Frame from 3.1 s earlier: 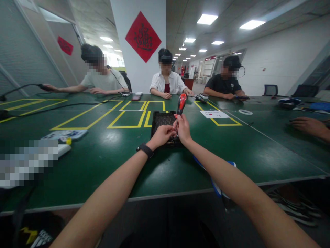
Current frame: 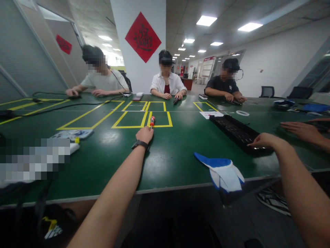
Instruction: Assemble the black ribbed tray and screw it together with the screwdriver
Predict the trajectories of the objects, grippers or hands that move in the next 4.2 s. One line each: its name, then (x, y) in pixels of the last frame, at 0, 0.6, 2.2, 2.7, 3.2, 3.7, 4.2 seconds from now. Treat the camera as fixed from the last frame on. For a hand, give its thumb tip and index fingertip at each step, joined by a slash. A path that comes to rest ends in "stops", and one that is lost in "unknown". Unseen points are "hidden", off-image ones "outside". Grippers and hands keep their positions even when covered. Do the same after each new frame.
small brass-colored strip: (252, 145) (250, 145) (257, 147) (256, 147) (256, 147) (241, 138) (228, 130)
right hand: (248, 145)/(255, 147) (249, 145)/(255, 148) (259, 145)/(258, 144) (261, 144)/(258, 143) (259, 147)/(255, 147) unknown

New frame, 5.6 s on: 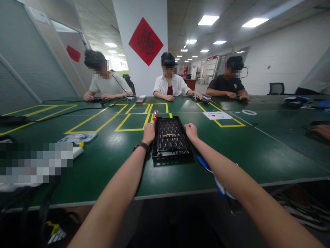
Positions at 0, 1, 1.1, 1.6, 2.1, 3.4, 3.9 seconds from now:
red and black screwdriver: (155, 118) (189, 128) (189, 129) (186, 128) stops
small brass-colored strip: (169, 136) (171, 135) (171, 135) (172, 131) (175, 134) (167, 150) (167, 150)
left hand: (152, 124)/(155, 127) (166, 138)/(168, 135) (166, 138)/(169, 134) (168, 134)/(173, 132) (159, 127)/(158, 125) (156, 132)/(157, 125) (156, 132)/(157, 125)
right hand: (186, 126)/(185, 128) (187, 131)/(188, 132) (187, 132)/(188, 133) (174, 133)/(175, 134) (174, 137)/(175, 135) (170, 150)/(170, 149) (170, 150)/(169, 149)

